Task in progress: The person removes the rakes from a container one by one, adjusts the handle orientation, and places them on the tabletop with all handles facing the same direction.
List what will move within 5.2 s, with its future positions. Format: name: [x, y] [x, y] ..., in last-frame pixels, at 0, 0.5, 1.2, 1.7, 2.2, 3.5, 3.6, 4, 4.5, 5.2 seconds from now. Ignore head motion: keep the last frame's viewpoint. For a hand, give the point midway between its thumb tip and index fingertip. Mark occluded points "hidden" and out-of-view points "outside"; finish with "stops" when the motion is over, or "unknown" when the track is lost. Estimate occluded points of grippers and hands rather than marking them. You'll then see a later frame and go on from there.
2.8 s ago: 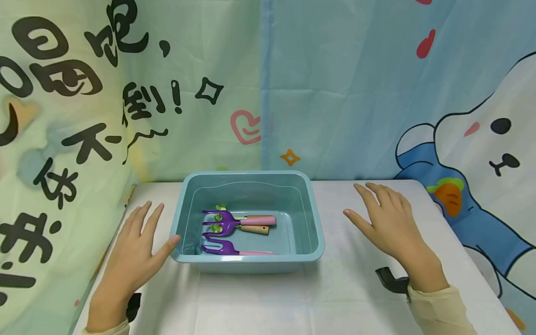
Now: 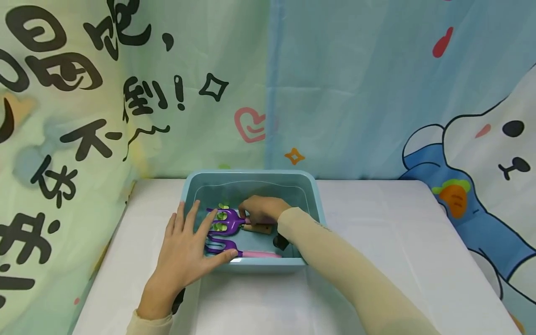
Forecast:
purple rake with pink handle: [243, 221] [245, 221] [257, 201] [301, 181] [345, 191] [340, 218] stops
right hand: [265, 217] [268, 219] [281, 200] [319, 181] [356, 192] [356, 215] [357, 213] [349, 185] [312, 169] [265, 192]

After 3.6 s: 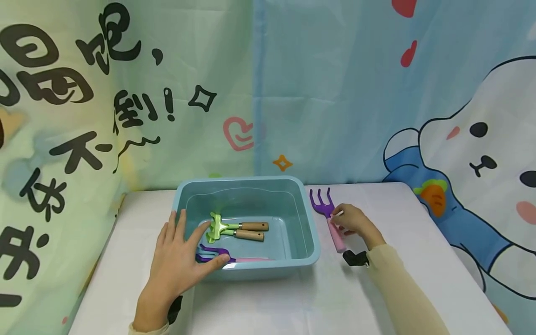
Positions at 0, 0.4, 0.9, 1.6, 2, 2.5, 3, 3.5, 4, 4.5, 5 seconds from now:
green rake with wooden handle: [239, 226] [239, 226] [239, 226] [239, 226] [239, 226] [239, 226] [240, 228] [240, 229] [241, 228] [241, 222] [241, 206]
right hand: [345, 214] [335, 187] [299, 173] [255, 197] [248, 211] [253, 220] [257, 225] [258, 224] [262, 226] [260, 221] [261, 206]

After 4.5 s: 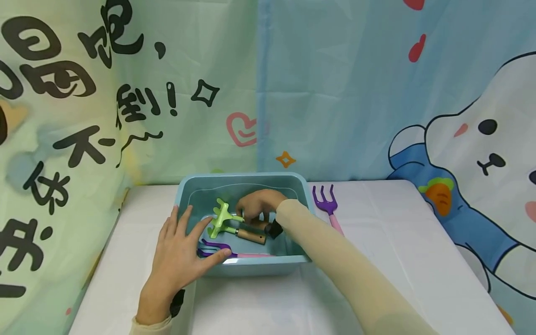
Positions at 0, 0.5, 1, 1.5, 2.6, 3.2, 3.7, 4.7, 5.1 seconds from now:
green rake with wooden handle: [243, 219] [244, 203] [280, 182] [335, 189] [354, 208] stops
right hand: [262, 218] [263, 203] [298, 183] [345, 189] [366, 207] [365, 203] [347, 179] [254, 210] [249, 227]

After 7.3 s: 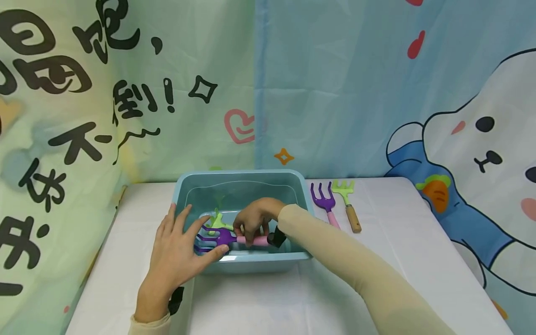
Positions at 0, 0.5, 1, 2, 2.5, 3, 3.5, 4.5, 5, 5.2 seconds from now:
purple rake with pink handle: [237, 239] [240, 214] [266, 184] [365, 192] [377, 207] [377, 213] stops
right hand: [264, 238] [268, 218] [290, 191] [374, 197] [387, 211] [388, 215] [391, 209] [327, 178] [279, 192] [261, 204]

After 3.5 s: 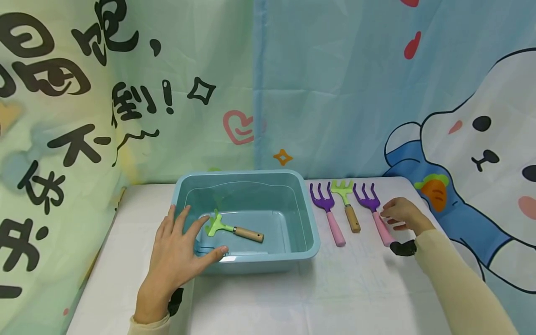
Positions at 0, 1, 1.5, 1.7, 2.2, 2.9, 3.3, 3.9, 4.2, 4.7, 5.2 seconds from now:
light blue plastic rake: hidden hidden hidden hidden hidden [231, 256] [232, 255] [232, 249] [234, 241] [233, 228] [246, 209]
right hand: [390, 209] [325, 179] [278, 193] [260, 205] [244, 231] [258, 250] [260, 251] [261, 245] [258, 237] [257, 225] [270, 210]

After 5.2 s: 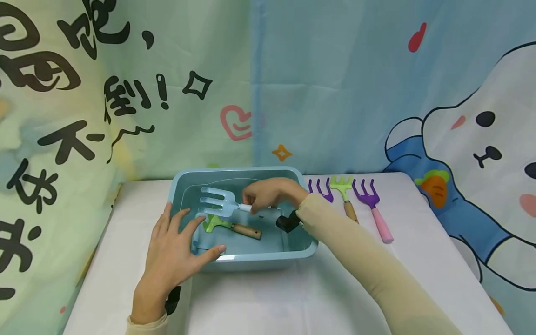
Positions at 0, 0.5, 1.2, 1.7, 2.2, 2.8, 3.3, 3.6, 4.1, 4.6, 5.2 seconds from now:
light blue plastic rake: [244, 207] [273, 184] [334, 202] [353, 242] [355, 277] [357, 285] [358, 285] [354, 286] stops
right hand: [268, 208] [297, 191] [348, 210] [364, 246] [367, 277] [368, 285] [371, 280] [372, 276] [361, 228] [295, 196] [244, 204]

